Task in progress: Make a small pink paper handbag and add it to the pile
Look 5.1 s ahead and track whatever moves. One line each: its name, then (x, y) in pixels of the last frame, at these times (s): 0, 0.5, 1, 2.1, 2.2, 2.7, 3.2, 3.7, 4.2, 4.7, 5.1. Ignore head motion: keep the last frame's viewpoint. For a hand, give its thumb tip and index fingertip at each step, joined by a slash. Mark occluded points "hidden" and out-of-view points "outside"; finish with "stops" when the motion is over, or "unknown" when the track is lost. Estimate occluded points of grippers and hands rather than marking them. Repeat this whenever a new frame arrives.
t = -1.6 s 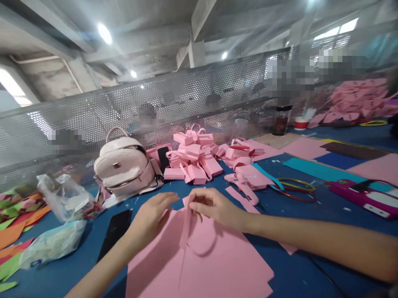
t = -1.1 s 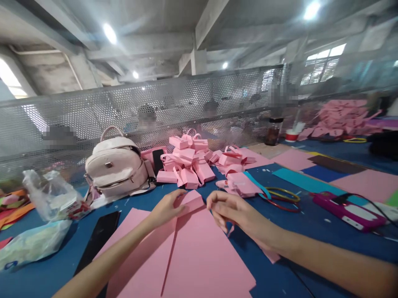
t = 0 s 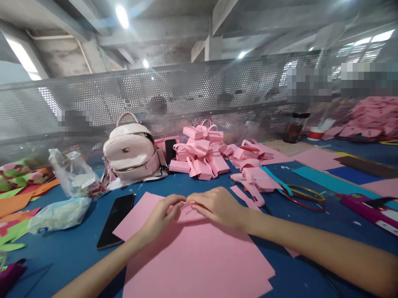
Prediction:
small pink paper handbag: (188, 215) (191, 218) (191, 218) (191, 218) (192, 223) (200, 231) (204, 227) (195, 226) (194, 222) (196, 226) (199, 226)
narrow pink paper strip: (187, 204) (179, 199) (182, 192) (185, 198) (185, 198) (195, 211) (209, 201) (206, 200) (197, 191) (189, 198) (192, 199)
left hand: (183, 201)/(189, 201) (180, 193)/(182, 195) (159, 198)/(161, 199) (172, 202)/(176, 201) (175, 216)/(177, 202) (182, 246)/(194, 217) (181, 223)/(197, 211) (183, 232)/(186, 206) (170, 209)/(176, 203) (174, 207)/(176, 210) (182, 224)/(184, 214)
right hand: (193, 205)/(188, 204) (181, 199)/(184, 198) (204, 189)/(201, 190) (205, 204)/(199, 199) (205, 203)/(199, 199) (207, 208)/(195, 200) (216, 249)/(210, 224) (202, 240)/(189, 214) (194, 203)/(201, 214) (195, 207)/(194, 214) (195, 205)/(196, 214)

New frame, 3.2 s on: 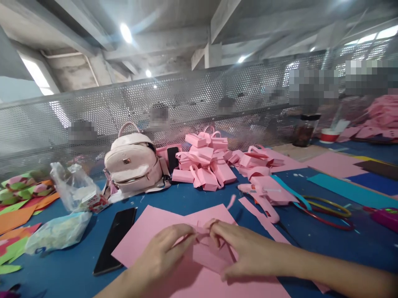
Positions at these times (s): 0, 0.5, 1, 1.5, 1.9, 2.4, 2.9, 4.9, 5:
small pink paper handbag: (210, 255) (199, 253) (198, 247) (200, 253) (204, 252) (199, 256) (195, 253) (186, 242) (191, 226)
narrow pink paper strip: (215, 220) (211, 218) (201, 207) (192, 216) (195, 217) (180, 208) (185, 210) (193, 202) (205, 285)
left hand: (184, 248)/(201, 234) (186, 257)/(188, 226) (171, 229)/(178, 222) (176, 227)/(178, 230) (185, 249)/(187, 235) (175, 222)/(172, 227) (181, 224)/(177, 228) (194, 205)/(199, 195) (196, 196)/(197, 190)
right hand: (225, 281)/(216, 247) (208, 268)/(192, 235) (198, 222)/(206, 234) (199, 226)/(198, 234) (199, 224)/(200, 234) (198, 230)/(208, 245) (197, 221)/(212, 233) (219, 285)/(189, 264) outside/(188, 272)

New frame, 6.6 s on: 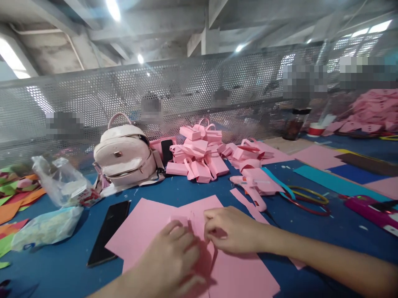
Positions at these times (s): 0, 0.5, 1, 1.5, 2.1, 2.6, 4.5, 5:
small pink paper handbag: (190, 244) (187, 240) (188, 235) (187, 234) (187, 233) (187, 232) (185, 238) (185, 240)
left hand: (215, 281)/(203, 256) (196, 259)/(199, 258) (194, 249)/(197, 253) (188, 247)/(193, 244) (189, 244)/(193, 240) (191, 245)/(194, 241) (193, 265)/(194, 243) (199, 283)/(194, 245)
right hand: (214, 237)/(214, 244) (197, 215)/(195, 214) (193, 216)/(193, 217) (194, 216)/(192, 218) (190, 220)/(193, 225) (190, 227)/(193, 225) (261, 200)/(265, 204) (242, 193)/(237, 187)

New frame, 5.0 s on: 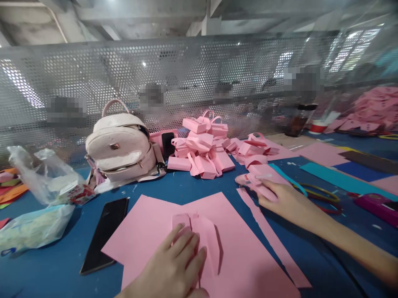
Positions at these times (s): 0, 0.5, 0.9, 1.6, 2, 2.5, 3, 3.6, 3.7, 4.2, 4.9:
small pink paper handbag: (194, 244) (194, 241) (195, 236) stops
pink hot glue gun: (257, 185) (213, 199) (210, 197) (210, 196) (210, 196) (210, 194) (211, 191) (210, 191) (210, 191) (210, 194) (211, 201)
left hand: (214, 295)/(205, 250) (205, 266)/(204, 246) (198, 252)/(203, 244) stops
right hand: (255, 192)/(248, 185) (213, 204)/(223, 212) (210, 199)/(226, 209) (211, 200)/(225, 209) (210, 199)/(225, 209) (210, 198)/(222, 208) (211, 195)/(226, 205) (211, 194)/(224, 205) (211, 194)/(225, 205) (211, 197)/(227, 209) (211, 205)/(224, 214)

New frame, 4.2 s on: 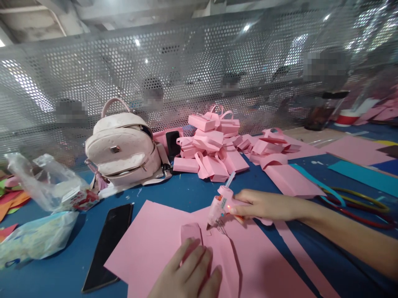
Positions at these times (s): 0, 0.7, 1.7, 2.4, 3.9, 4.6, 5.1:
small pink paper handbag: (208, 257) (208, 258) (209, 259) (209, 259) (209, 259) (202, 267) (203, 250)
pink hot glue gun: (223, 205) (225, 214) (225, 216) (227, 215) (226, 214) (242, 189) (284, 225)
left hand: (210, 279)/(218, 267) (214, 281)/(218, 268) (216, 284)/(218, 268) (216, 284)/(219, 268) (215, 284)/(219, 270) outside/(217, 288) outside/(213, 262)
right hand: (225, 210)/(245, 223) (227, 220)/(242, 230) (226, 221)/(244, 232) (229, 221)/(245, 231) (229, 219)/(241, 230) (251, 203)/(254, 213) (298, 249)/(281, 240)

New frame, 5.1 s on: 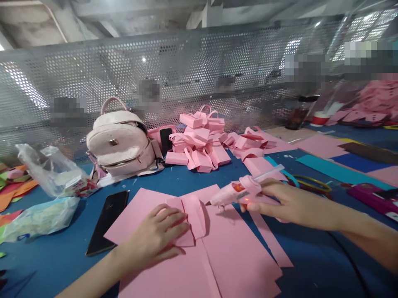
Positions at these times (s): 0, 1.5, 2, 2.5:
narrow pink paper strip: (208, 267) hidden hidden (211, 240)
pink hot glue gun: (239, 192) (236, 194) (239, 185) (243, 179)
right hand: (242, 203)/(239, 205) (237, 195)/(247, 205) (238, 186)/(241, 196) (239, 183)/(246, 190)

